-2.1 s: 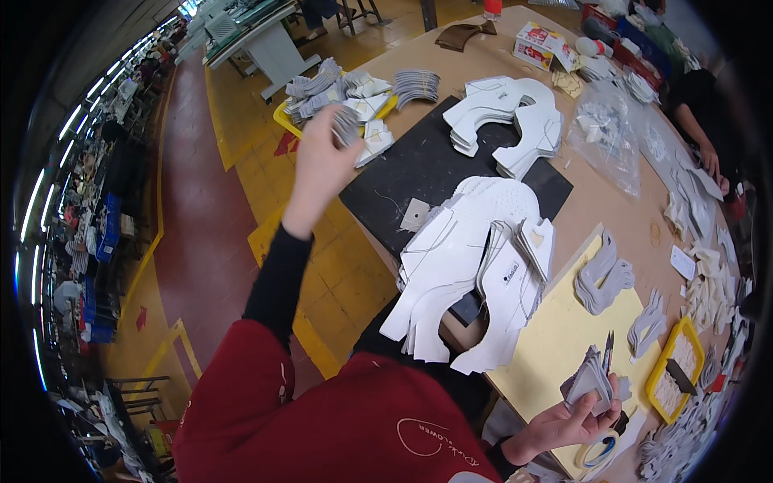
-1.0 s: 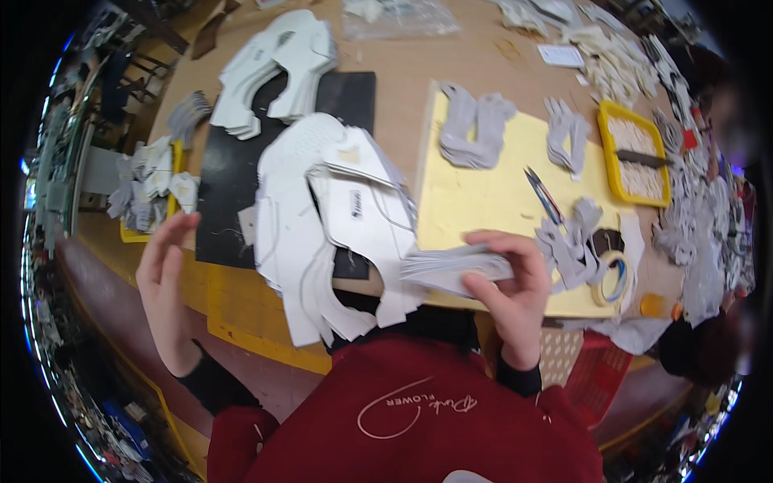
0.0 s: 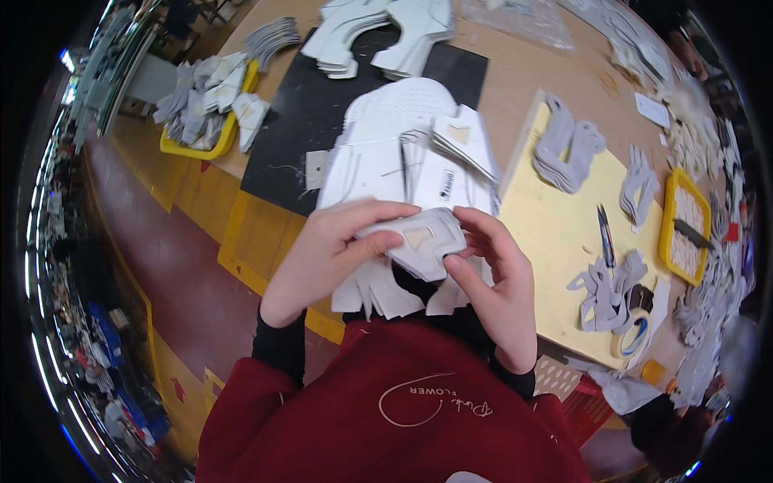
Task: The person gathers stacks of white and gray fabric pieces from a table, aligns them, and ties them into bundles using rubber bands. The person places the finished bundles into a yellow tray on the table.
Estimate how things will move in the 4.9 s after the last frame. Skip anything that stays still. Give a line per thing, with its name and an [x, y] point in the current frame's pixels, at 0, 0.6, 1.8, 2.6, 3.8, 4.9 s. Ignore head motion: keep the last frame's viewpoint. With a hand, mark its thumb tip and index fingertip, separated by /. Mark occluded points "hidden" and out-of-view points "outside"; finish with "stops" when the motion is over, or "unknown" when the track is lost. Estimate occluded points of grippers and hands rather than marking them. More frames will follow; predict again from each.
stack of white and gray fabric pieces: [420, 239] [364, 167] [371, 178] [419, 231] [338, 209] [336, 177]
left hand: [396, 240]/[414, 215] [339, 158]/[349, 148] [337, 188]/[345, 157] [222, 142]/[206, 145] [283, 165]/[276, 156] [302, 186]/[367, 164]
right hand: [447, 259]/[457, 216] [465, 245]/[461, 227] [391, 203]/[416, 137] [426, 232]/[447, 184] [339, 220]/[380, 128] [377, 194]/[395, 129]

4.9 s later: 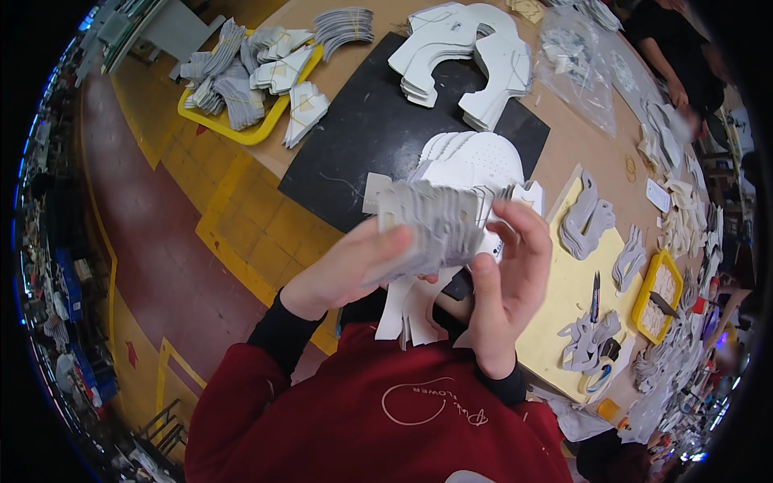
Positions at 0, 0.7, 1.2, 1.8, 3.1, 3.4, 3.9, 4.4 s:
stack of white and gray fabric pieces: [430, 227] [386, 187] [408, 204] [419, 245] [427, 244] [422, 254] [417, 230] [414, 220]
yellow rubber band: hidden hidden hidden [400, 237] [458, 248] [451, 258] [400, 228] [398, 224]
left hand: [402, 232]/[446, 213] [348, 183]/[397, 172] [387, 223]/[408, 184] [399, 270]/[408, 214] [406, 262]/[428, 208] [394, 271]/[428, 218] [425, 265]/[414, 201] [401, 261]/[408, 199]
right hand: [469, 255]/[505, 208] [413, 297]/[415, 290] [469, 273]/[495, 174] [401, 265]/[412, 205] [524, 251]/[510, 262] [481, 233]/[475, 227] [425, 261]/[438, 201] [434, 245]/[452, 183]

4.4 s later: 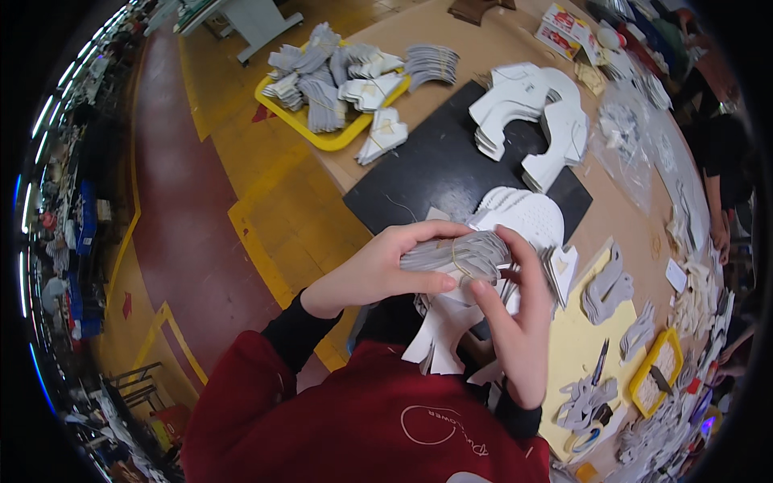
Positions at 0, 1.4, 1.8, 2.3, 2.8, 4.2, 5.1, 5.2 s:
stack of white and gray fabric pieces: [459, 257] [423, 100] stops
gray fabric bundle: [284, 92] [284, 92] [291, 92] [282, 80] [400, 173] [379, 143] [412, 157] [412, 157]
left hand: [451, 290]/[465, 237] [397, 93]/[380, 82] [306, 109]/[286, 85] [296, 90]/[280, 78] [405, 199]/[387, 142] [376, 158]/[361, 136] [368, 116]/[345, 103] [328, 67]/[313, 53]
right hand: [485, 281]/[510, 231] [661, 443]/[709, 345] [663, 390]/[670, 356] [651, 398]/[654, 373] [518, 326]/[498, 255] [500, 312]/[498, 283] [512, 322]/[509, 300] [508, 322]/[503, 301]

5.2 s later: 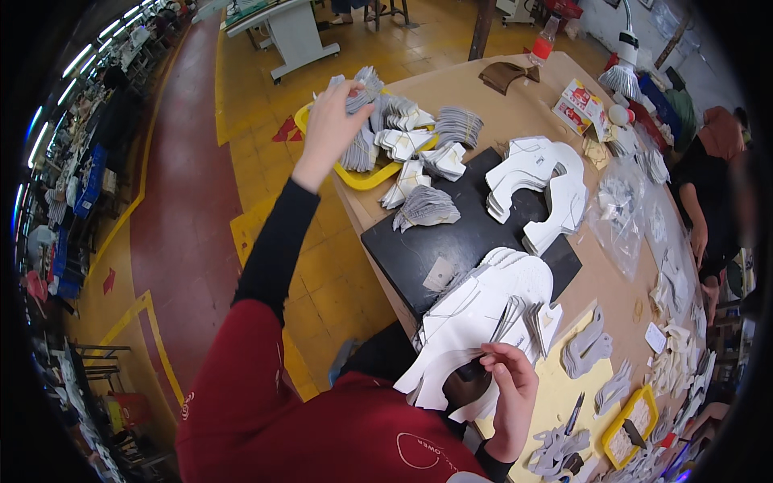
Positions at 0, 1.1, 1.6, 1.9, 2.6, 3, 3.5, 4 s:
white and gray fabric bundle: [362, 91] [421, 188] [477, 322] [478, 310] [473, 309] [474, 311] [471, 334] [465, 311]
yellow rubber band: hidden [416, 189] [472, 325] [477, 315] [473, 315] [465, 312] [463, 344] [451, 321]
left hand: [368, 111]/[357, 94] [386, 188]/[382, 184] [438, 323]/[453, 316] [435, 309]/[451, 289] [450, 312]/[463, 264] [467, 333]/[479, 288] [465, 372]/[489, 308] [458, 342]/[477, 296]
right hand: [494, 365]/[491, 347] [483, 368]/[483, 347] [480, 346]/[494, 318] [484, 336]/[497, 313] [486, 325]/[501, 301] [484, 333]/[503, 318] [470, 358]/[480, 347] [461, 387]/[469, 390]

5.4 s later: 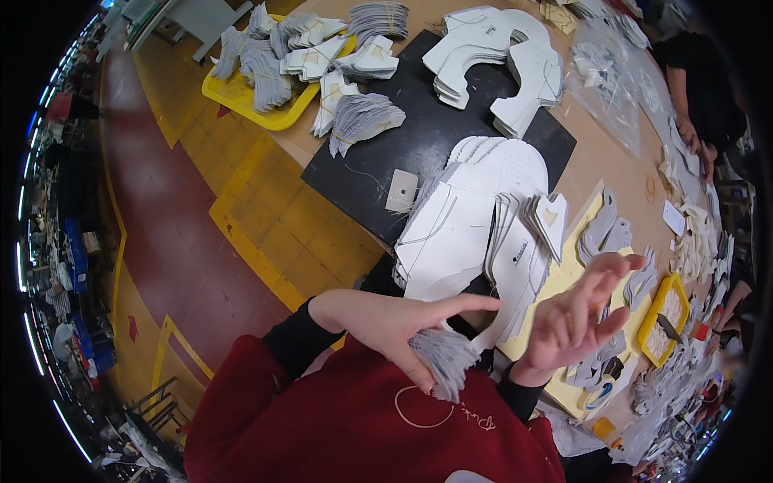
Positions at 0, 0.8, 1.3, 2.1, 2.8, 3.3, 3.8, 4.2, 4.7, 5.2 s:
white and gray fabric bundle: [444, 360] [453, 259] [463, 261] [463, 263] [449, 251] [459, 255] [458, 259] [457, 257] [463, 257] [466, 257]
yellow rubber band: hidden [533, 286] [534, 285] [538, 301] [534, 295] [542, 294] [544, 291] [536, 292] [523, 285] [523, 283]
left hand: [427, 382]/[488, 317] [444, 283]/[465, 214] [470, 292]/[484, 224] [471, 309]/[485, 236] [460, 287]/[469, 217] [464, 292]/[463, 227] [456, 298]/[464, 250] [461, 294]/[467, 238] [462, 298]/[476, 228] [461, 298]/[475, 227]
right hand: [634, 311]/[643, 259] [476, 273]/[486, 244] [476, 274]/[497, 235] [472, 289]/[503, 243] [471, 279]/[492, 238] [490, 273]/[513, 236] [501, 270]/[506, 248] [480, 269]/[501, 247] [467, 272]/[485, 254] [468, 272]/[484, 256]

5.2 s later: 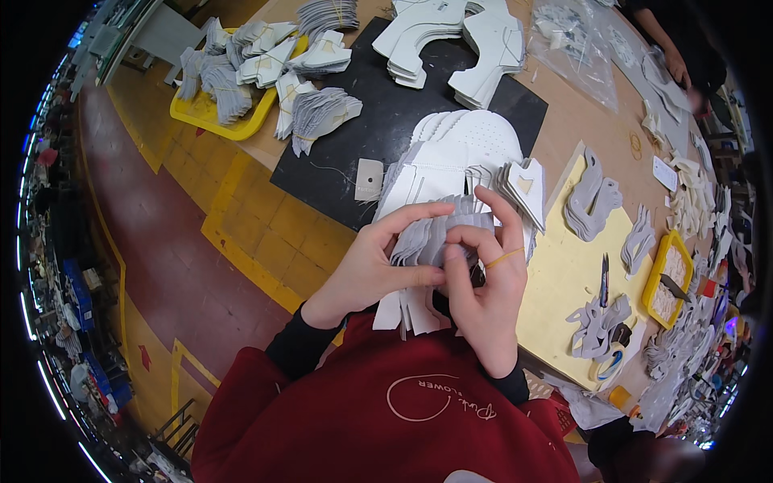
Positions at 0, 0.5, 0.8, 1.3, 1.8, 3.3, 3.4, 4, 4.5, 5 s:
white and gray fabric bundle: [440, 238] [445, 239] [442, 270] [430, 227] [426, 172] [418, 201] [423, 205] [422, 203] [437, 224] [430, 238]
thin stack of white fabric pieces: hidden hidden [386, 242] [363, 219] [328, 206] [334, 165] stops
yellow rubber band: [504, 257] [510, 253] [522, 276] [520, 209] [492, 146] [473, 187] [478, 203] [459, 230] [500, 217] [511, 239]
left hand: [441, 281]/[447, 206] [433, 261]/[442, 204] [407, 264]/[418, 219] [377, 215]/[377, 174] [337, 215]/[345, 179] [413, 217]/[416, 178] [405, 218]/[411, 179] [410, 220]/[419, 183] [429, 260]/[442, 184] [440, 268]/[432, 195]
right hand: [444, 253]/[457, 233] [445, 259]/[464, 227] [467, 309]/[465, 229] [450, 239]/[451, 193] [447, 179]/[443, 131] [439, 218]/[434, 157] [438, 221]/[446, 159] [435, 228]/[437, 184] [432, 236]/[452, 202] [447, 245]/[450, 203]

